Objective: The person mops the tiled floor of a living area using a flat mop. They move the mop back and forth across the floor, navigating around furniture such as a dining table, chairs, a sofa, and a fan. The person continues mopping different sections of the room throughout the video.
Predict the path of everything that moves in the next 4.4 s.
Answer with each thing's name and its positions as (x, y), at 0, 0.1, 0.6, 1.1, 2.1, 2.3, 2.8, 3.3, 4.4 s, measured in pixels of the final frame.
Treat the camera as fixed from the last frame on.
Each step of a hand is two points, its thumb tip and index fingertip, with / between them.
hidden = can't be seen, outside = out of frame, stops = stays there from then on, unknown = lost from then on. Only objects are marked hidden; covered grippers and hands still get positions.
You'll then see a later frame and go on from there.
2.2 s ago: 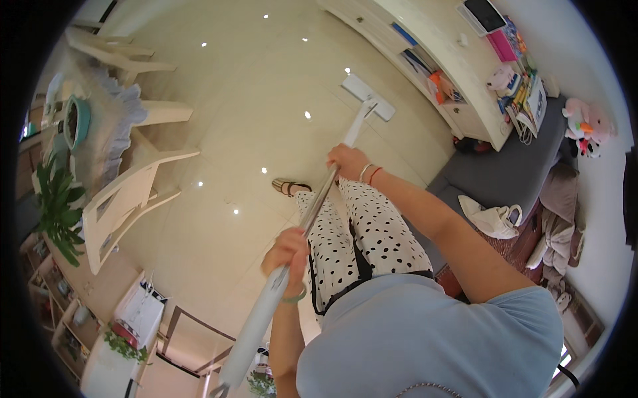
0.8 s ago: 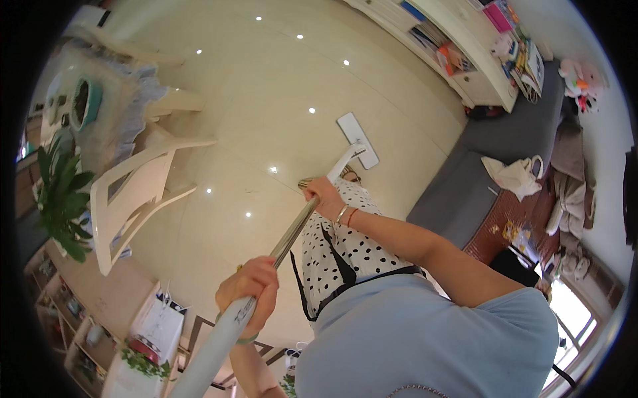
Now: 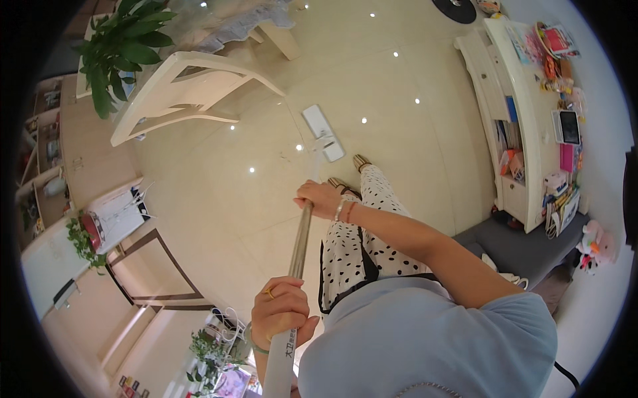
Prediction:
white flat mop: (304, 225) (317, 216) (368, 156) (260, 234) (342, 161) (298, 195) (213, 222) (204, 191) (350, 158)
left hand: (319, 314)/(301, 320) (332, 304)/(314, 309) (356, 208)/(348, 217) (241, 311)/(245, 321) (337, 214)/(327, 222) (275, 259)/(268, 267) (199, 286)/(195, 295) (188, 244)/(189, 254) (327, 201)/(315, 211)
right hand: (299, 201)/(308, 202) (317, 191)/(325, 191) (368, 135)/(372, 136) (277, 219)/(275, 219) (347, 132)/(354, 131) (316, 169)/(316, 169) (228, 196)/(232, 197) (217, 170)/(220, 170) (361, 138)/(367, 140)

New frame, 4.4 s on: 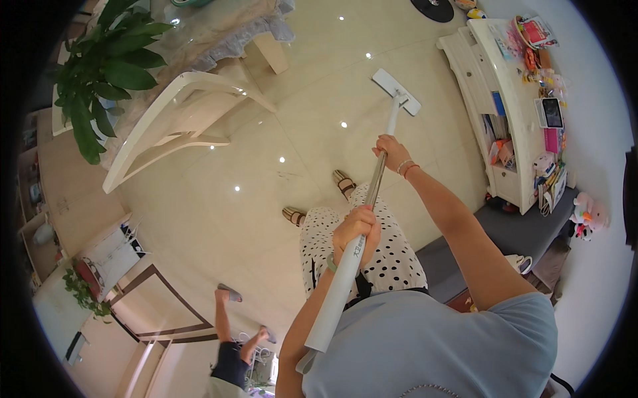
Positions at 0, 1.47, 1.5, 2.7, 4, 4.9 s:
white flat mop: (378, 174) (347, 251) (360, 245) (271, 284) (424, 276) (297, 303)
left hand: (377, 223)/(369, 234) (332, 316)/(321, 320) (348, 307)/(338, 312) (259, 369)/(250, 369) (422, 311)/(420, 316) (298, 383)/(294, 386)
right hand: (375, 150)/(382, 152) (348, 225)/(352, 224) (360, 220)/(364, 220) (266, 259)/(275, 258) (416, 254)/(417, 256) (279, 266)/(286, 267)

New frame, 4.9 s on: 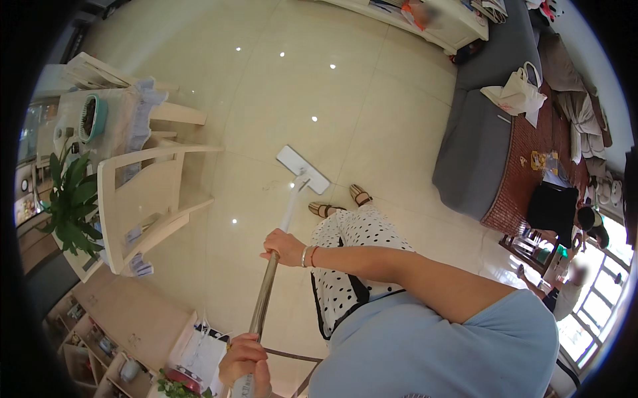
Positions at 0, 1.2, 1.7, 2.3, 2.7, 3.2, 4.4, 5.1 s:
white flat mop: (269, 275) (381, 243) (261, 296) (286, 299) (369, 222) (273, 303) (328, 222) (252, 320)
left hand: (263, 361)/(264, 367) (382, 302)/(372, 308) (268, 375)/(260, 382) (306, 373)/(293, 380) (375, 287)/(366, 294) (276, 377)/(267, 384) (323, 286)/(316, 294) (258, 381)/(263, 384)
right hand: (265, 256)/(275, 254) (377, 218)/(381, 219) (263, 267)/(271, 266) (289, 266)/(293, 264) (370, 193)/(371, 193) (283, 272)/(284, 271) (336, 188)/(337, 190) (262, 291)/(262, 290)

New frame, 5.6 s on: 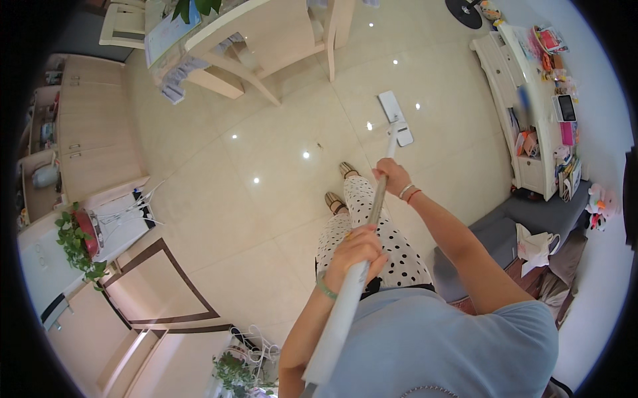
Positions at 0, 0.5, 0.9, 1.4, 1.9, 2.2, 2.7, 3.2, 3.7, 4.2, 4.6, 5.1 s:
white flat mop: (379, 195) (313, 185) (283, 124) (286, 181) (269, 280) (247, 301) (310, 258) (367, 197) (256, 286) (281, 274) (366, 204) (400, 229)
left hand: (384, 252)/(372, 260) (303, 241)/(291, 256) (290, 160)/(284, 173) (278, 249)/(281, 260) (245, 350)/(250, 354) (235, 371)/(238, 374) (300, 337)/(294, 342) (364, 256)/(357, 262) (245, 357)/(242, 364) (274, 357)/(269, 359) (361, 259)/(354, 272) (396, 275)/(388, 285)
right hand: (375, 173)/(381, 174) (319, 172)/(318, 171) (286, 121)/(285, 120) (296, 169)/(294, 169) (282, 256)/(281, 256) (258, 282)/(258, 281) (317, 237)/(316, 236) (366, 173)/(368, 173) (263, 262)/(265, 261) (285, 253)/(289, 250) (367, 182)/(369, 181) (397, 205)/(401, 206)

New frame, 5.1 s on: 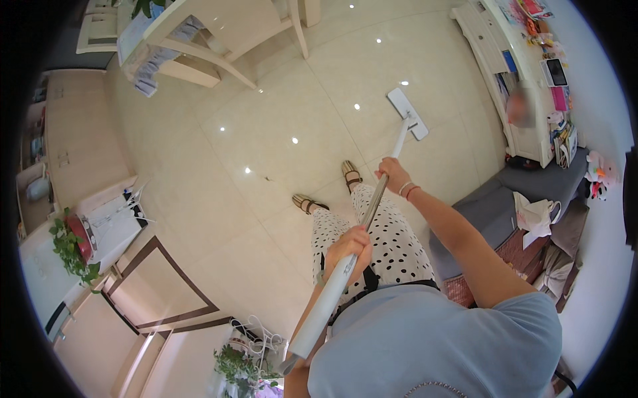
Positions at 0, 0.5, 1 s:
white flat mop: (377, 195) (258, 258) (247, 275)
left hand: (369, 244)/(360, 255) (227, 329)/(223, 337) (239, 357)/(233, 358)
right hand: (376, 173)/(381, 173) (269, 232)/(272, 231) (256, 252)/(261, 249)

